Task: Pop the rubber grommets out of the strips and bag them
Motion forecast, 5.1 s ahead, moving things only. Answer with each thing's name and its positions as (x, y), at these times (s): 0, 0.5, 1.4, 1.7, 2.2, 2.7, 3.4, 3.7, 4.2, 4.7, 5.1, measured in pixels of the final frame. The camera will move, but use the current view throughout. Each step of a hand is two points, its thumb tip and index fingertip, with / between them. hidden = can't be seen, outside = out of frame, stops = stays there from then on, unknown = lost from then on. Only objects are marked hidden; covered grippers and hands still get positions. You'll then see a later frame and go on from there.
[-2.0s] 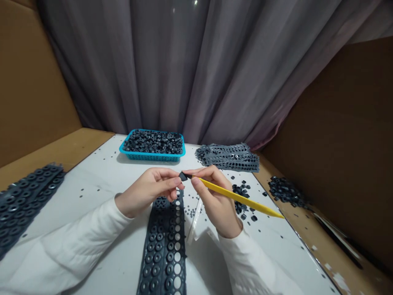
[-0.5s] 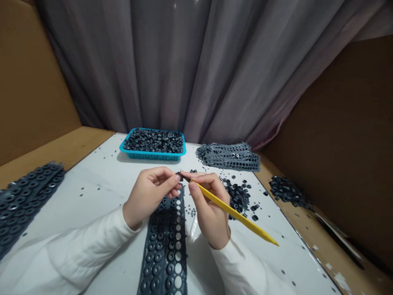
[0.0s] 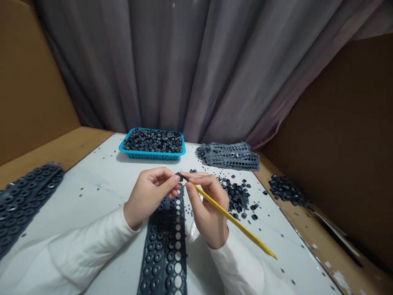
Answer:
yellow craft knife: (228, 216) (224, 196) (203, 256) (192, 221) stops
white craft knife: (192, 229) (192, 229) (192, 229) (186, 229) (187, 200) (194, 208) (195, 222) (182, 222) (182, 235) (183, 242) (181, 234)
small black rubber grommet: (179, 177) (181, 181) (153, 227) (153, 227) (152, 228) (154, 225) (158, 225) (158, 228) (156, 234) stops
left hand: (181, 176)/(179, 183) (182, 181)/(180, 188) (158, 228)/(152, 235) (157, 231)/(152, 236) (154, 229)/(152, 232) (155, 228)/(154, 226) (159, 229)/(158, 222) (161, 233)/(154, 223) (159, 236)/(148, 229) stops
right hand: (188, 186)/(190, 185) (192, 175)/(190, 176) (208, 217)/(204, 218) (196, 209)/(195, 212) (194, 191)/(197, 192) (192, 199)/(186, 202) (183, 213)/(181, 205) (169, 229)/(171, 230) (167, 237)/(171, 238) stops

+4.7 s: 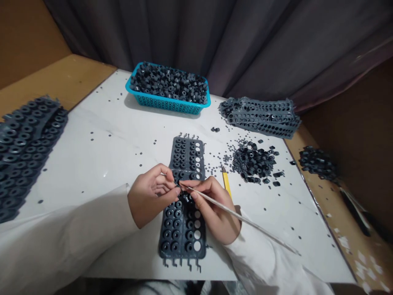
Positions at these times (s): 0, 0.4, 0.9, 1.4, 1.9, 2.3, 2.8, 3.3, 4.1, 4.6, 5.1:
white craft knife: (241, 218) (242, 209) (242, 212) (242, 212) (246, 231) (244, 209) (240, 204) (244, 213) (258, 212) (241, 207) (238, 209)
right hand: (193, 193)/(195, 195) (193, 193)/(197, 197) (193, 195)/(197, 197) (193, 195)/(197, 198) (191, 199)/(194, 200) (197, 190)/(200, 193) (195, 194)/(199, 198) (195, 195)/(200, 200) (208, 187)/(208, 190) (192, 197)/(196, 199) (192, 196)/(197, 198)

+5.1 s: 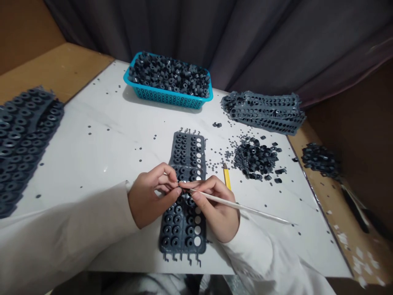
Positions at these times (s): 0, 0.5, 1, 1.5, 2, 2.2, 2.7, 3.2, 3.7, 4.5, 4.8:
white craft knife: (241, 206) (240, 211) (240, 219) (241, 220) (240, 203) (240, 205) (240, 212) (240, 213) (242, 225) (240, 205) (238, 206)

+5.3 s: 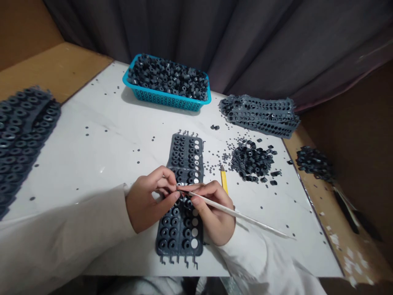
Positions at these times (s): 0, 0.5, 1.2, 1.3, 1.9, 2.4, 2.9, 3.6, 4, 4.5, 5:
white craft knife: (237, 215) (238, 213) (240, 215) (240, 215) (239, 208) (229, 246) (243, 240) (245, 236) (244, 227) (238, 216) (240, 217)
small black rubber grommet: (178, 188) (178, 188) (178, 187) (179, 188) (181, 190) (183, 195) (184, 196) (182, 195) (181, 195) (179, 189) (178, 193)
left hand: (179, 192)/(173, 187) (178, 190)/(172, 186) (179, 189)/(172, 186) (179, 190)/(173, 186) (179, 188)/(173, 184) (187, 192)/(187, 189) (186, 194)/(186, 192) (185, 191)/(182, 194) (187, 187)/(180, 207) (178, 185)/(175, 203) (186, 201)/(180, 200)
right hand: (192, 198)/(196, 198) (195, 194)/(198, 196) (195, 198)/(198, 200) (195, 197)/(199, 198) (200, 193)/(202, 195) (189, 218)/(189, 222) (193, 215)/(199, 213) (196, 219)/(202, 214) (201, 208)/(203, 208) (200, 202)/(202, 202) (201, 200)/(203, 201)

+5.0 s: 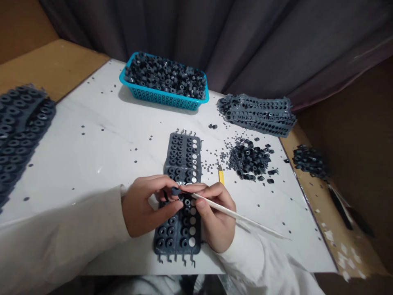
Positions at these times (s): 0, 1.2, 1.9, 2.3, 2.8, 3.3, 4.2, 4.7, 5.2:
white craft knife: (236, 215) (236, 218) (242, 222) (236, 217) (239, 224) (237, 236) (231, 206) (236, 216) (241, 229)
left hand: (184, 200)/(178, 199) (183, 189)/(175, 204) (186, 192)/(177, 204) (184, 187)/(177, 203) stops

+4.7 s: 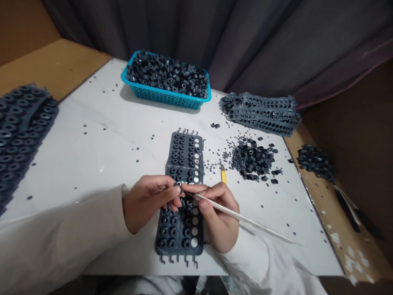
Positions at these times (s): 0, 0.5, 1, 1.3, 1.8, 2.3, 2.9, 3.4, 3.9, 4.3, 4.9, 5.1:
white craft knife: (241, 217) (245, 231) (241, 214) (243, 219) (245, 236) (242, 242) (241, 210) (245, 217) (246, 223) (244, 242) (249, 230) (246, 217)
left hand: (185, 188)/(178, 203) (184, 189)/(179, 205) (184, 186)/(177, 203) (184, 188)/(177, 204) (182, 189)/(177, 205) (184, 189)/(179, 204) (187, 190)/(182, 206) (188, 189)/(182, 206) (187, 190)/(181, 208) (188, 188)/(179, 208) (188, 191)/(182, 207) (186, 190)/(183, 210)
right hand: (201, 200)/(203, 200) (200, 199)/(202, 200) (202, 200)/(204, 201) (201, 200)/(204, 201) (196, 207)/(202, 203) (193, 206)/(196, 202) (206, 197)/(205, 197) (205, 206)/(205, 204) (203, 206)/(203, 203) (199, 210)/(200, 205) (200, 200)/(201, 196) (204, 203)/(202, 201)

